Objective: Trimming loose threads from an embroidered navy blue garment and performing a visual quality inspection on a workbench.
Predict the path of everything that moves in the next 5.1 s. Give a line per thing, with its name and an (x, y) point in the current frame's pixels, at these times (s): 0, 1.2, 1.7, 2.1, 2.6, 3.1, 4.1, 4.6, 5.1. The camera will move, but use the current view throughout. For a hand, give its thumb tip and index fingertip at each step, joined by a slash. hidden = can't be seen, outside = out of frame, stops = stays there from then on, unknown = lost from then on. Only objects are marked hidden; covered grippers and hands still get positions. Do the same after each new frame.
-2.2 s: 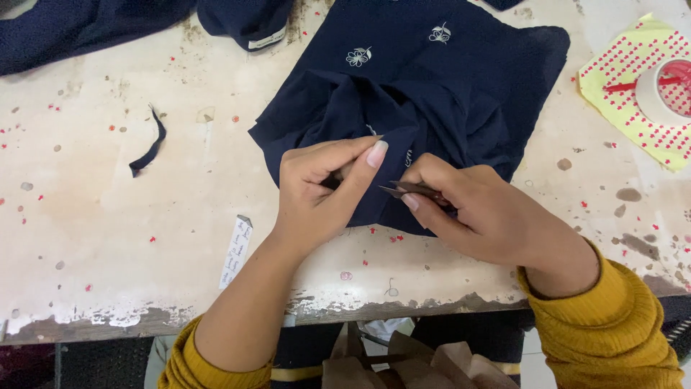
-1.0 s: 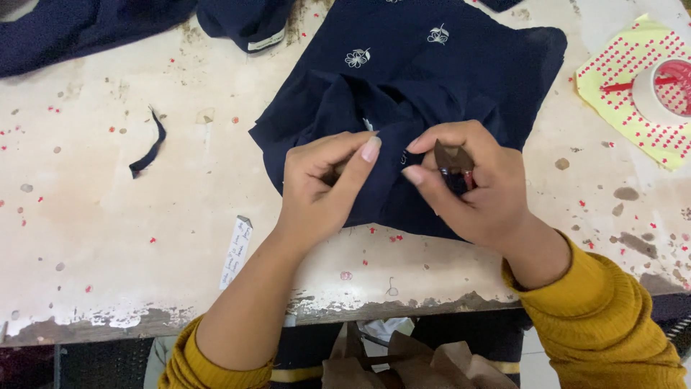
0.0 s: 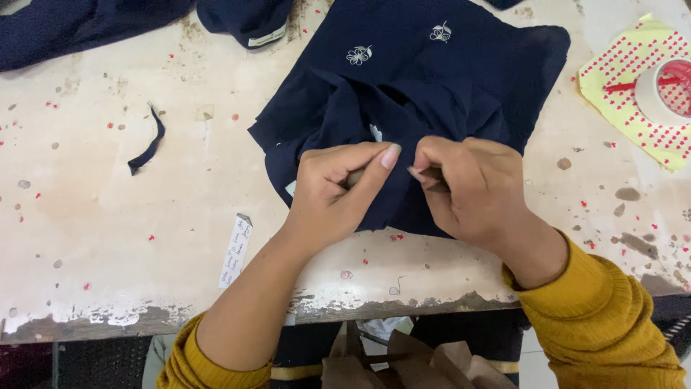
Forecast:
red and blue thread snips: (434, 176) hidden (439, 181) (436, 184) (434, 185) (456, 203) (427, 179) (555, 110) (683, 40)
navy garment with white embroidered flowers: (410, 105) (413, 104) (414, 103) (414, 104) (413, 104) (413, 105) (409, 107) (400, 115) (407, 117)
left hand: (392, 154)/(395, 176) (382, 149)/(386, 170) (382, 149)/(393, 159) (386, 152)/(395, 162) (390, 154)/(398, 165) (382, 145)/(393, 158) (386, 148)/(389, 170) (378, 145)/(371, 178) (343, 127)/(325, 45)
right hand: (429, 160)/(420, 165) (408, 203)/(389, 219) (427, 184)/(414, 190) (423, 189)/(411, 182) (419, 187)/(412, 188) (416, 196)/(406, 184) (422, 160)/(423, 167) (500, 81)/(505, 76) (666, 30)/outside

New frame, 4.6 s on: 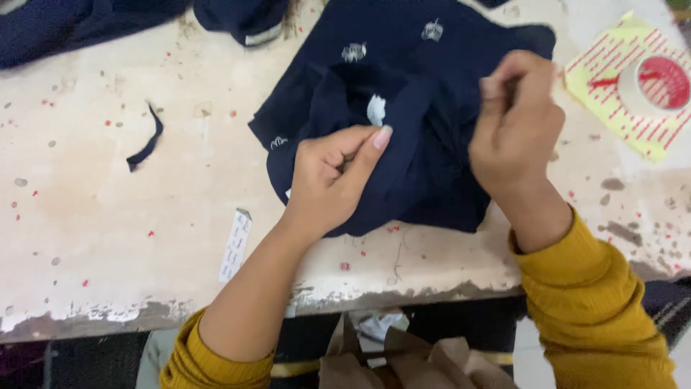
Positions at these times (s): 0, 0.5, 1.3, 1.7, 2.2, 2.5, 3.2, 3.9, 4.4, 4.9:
red and blue thread snips: (548, 107) (665, 45) (594, 124) stops
navy garment with white embroidered flowers: (404, 107) (410, 110) (414, 112) (382, 148) (640, 273) outside hidden hidden hidden hidden
left hand: (383, 136)/(375, 169) (350, 118)/(334, 42) (180, 76)/(155, 52) (242, 87)/(254, 77) (364, 140)/(381, 120) (371, 143)/(381, 127) (359, 134)/(372, 136) (341, 60)/(338, 42) outside outside
right hand: (496, 79)/(501, 75) (649, 36)/outside (362, 199)/(342, 147) (418, 89)/(452, 71) (570, 339)/(579, 303) outside (606, 288)/(581, 273) (365, 95)/(367, 76) (383, 86)/(382, 68) (433, 51)/(463, 18)

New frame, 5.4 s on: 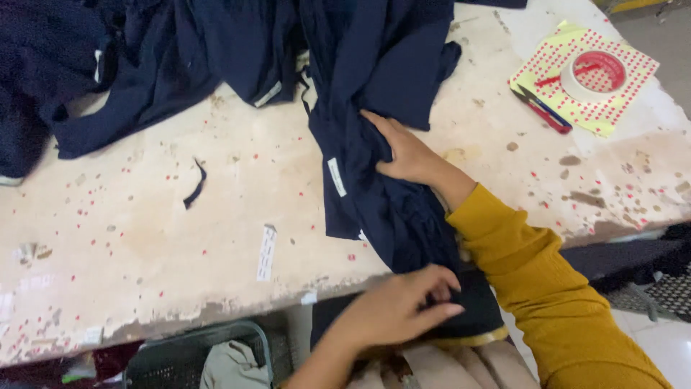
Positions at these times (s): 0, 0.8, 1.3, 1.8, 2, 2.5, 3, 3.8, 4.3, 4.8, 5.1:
navy garment with white embroidered flowers: (383, 124) (390, 160) (412, 143) (388, 139) (388, 144) (407, 142) (399, 143) (277, 68) (357, 170) (366, 186) (372, 196)
left hand: (457, 309)/(456, 290) (295, 189)/(308, 153) (275, 165)/(273, 176) (282, 170)/(283, 182) (282, 170)/(289, 179) (282, 177)/(289, 160) (253, 170)/(259, 147) (139, 132)/(137, 115) (235, 290)/(266, 265) (378, 274)/(371, 236) (360, 284)/(359, 246)
right hand: (376, 165)/(362, 109) (440, 308)/(414, 250) (507, 95)/(499, 90) (477, 95)/(442, 84) (500, 159)/(467, 109) (568, 44)/(546, 34) (557, 46)/(554, 43) unknown

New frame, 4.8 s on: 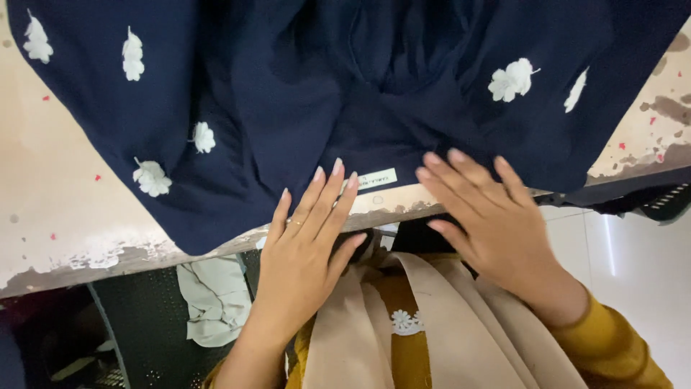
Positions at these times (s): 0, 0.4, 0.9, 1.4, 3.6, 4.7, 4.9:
navy garment with white embroidered flowers: (351, 92) (358, 106) (348, 118) (349, 95) (341, 88) (350, 86) (352, 85)
left hand: (363, 232)/(357, 180) (338, 241)/(338, 191) (227, 262)/(241, 248) (155, 179)/(116, 177) (127, 172)/(118, 162) (120, 164)/(110, 165) (119, 165)/(108, 167)
right hand: (431, 222)/(423, 170) (498, 220)/(501, 171) (563, 196)/(559, 181) unknown

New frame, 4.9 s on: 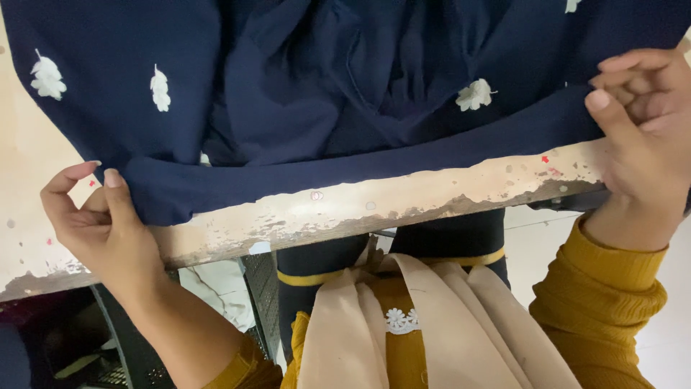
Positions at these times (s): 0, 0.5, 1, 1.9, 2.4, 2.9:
navy garment with white embroidered flowers: (340, 92) (336, 81) (303, 63) (275, 133) (337, 174) (249, 74)
left hand: (106, 175)/(95, 177) (57, 227)/(35, 226) (310, 294)/(341, 282) (100, 372)/(119, 341) (69, 373)/(95, 323) outside
right hand: (591, 90)/(616, 68) (527, 133)/(531, 124) (399, 220)/(365, 199) (529, 130)/(508, 78) unknown

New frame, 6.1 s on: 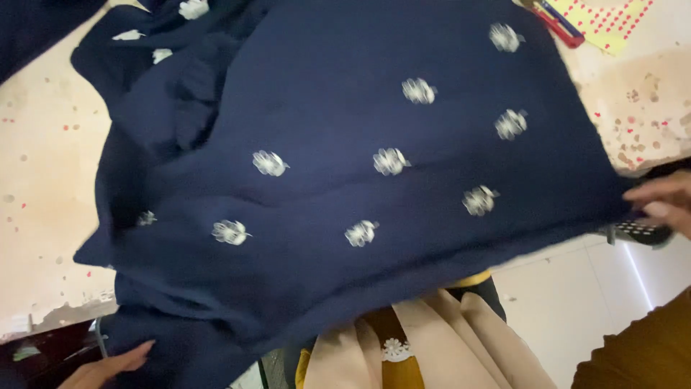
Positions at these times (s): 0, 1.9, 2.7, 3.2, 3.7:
navy garment with white embroidered flowers: (335, 168) (332, 149) (336, 152) (335, 146) (325, 152)
left hand: (147, 357)/(148, 341) (93, 196)/(89, 202) (98, 237)/(105, 230) (141, 170)/(138, 154) (136, 166)/(98, 139)
right hand: (648, 201)/(627, 192) (568, 82)/(587, 64) (591, 80)/(606, 67) (561, 71)/(572, 63) unknown

